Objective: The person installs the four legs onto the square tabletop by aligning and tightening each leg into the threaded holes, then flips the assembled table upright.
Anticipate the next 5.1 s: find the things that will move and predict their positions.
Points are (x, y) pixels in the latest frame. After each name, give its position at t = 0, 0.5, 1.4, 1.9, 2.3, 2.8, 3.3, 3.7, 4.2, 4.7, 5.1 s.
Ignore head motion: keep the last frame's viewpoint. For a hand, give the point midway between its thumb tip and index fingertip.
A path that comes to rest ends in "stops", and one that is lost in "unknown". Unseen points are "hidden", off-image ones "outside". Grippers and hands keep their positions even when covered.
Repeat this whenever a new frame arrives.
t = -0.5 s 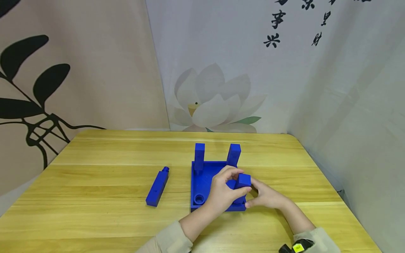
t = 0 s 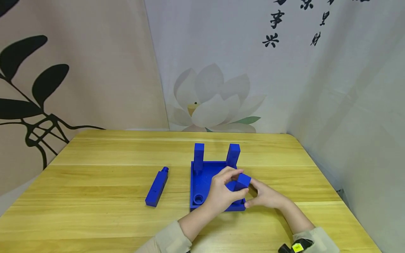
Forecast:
left hand: (243, 180) (241, 179) (243, 180) (243, 179) (243, 180) (243, 180) (243, 179) (241, 178) (222, 177) (200, 178) (183, 179)

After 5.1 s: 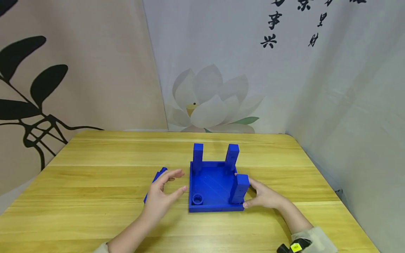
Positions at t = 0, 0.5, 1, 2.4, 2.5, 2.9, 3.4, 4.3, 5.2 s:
blue square table leg: (156, 184) (156, 184) (156, 184) (154, 186) (154, 186) (154, 187) (155, 185) (167, 183) (181, 176)
left hand: (182, 179) (163, 179) (153, 181) (151, 188) (150, 189) (149, 188) (149, 185) (156, 185) (175, 172)

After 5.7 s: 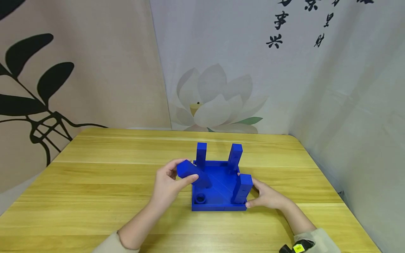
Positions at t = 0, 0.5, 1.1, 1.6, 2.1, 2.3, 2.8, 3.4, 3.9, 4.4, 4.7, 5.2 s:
blue square table leg: (194, 174) (198, 178) (200, 182) (201, 185) stops
left hand: (190, 168) (199, 170) (204, 174) (205, 178) (206, 178) (206, 176) (205, 171) (206, 175) (208, 176) (206, 174) stops

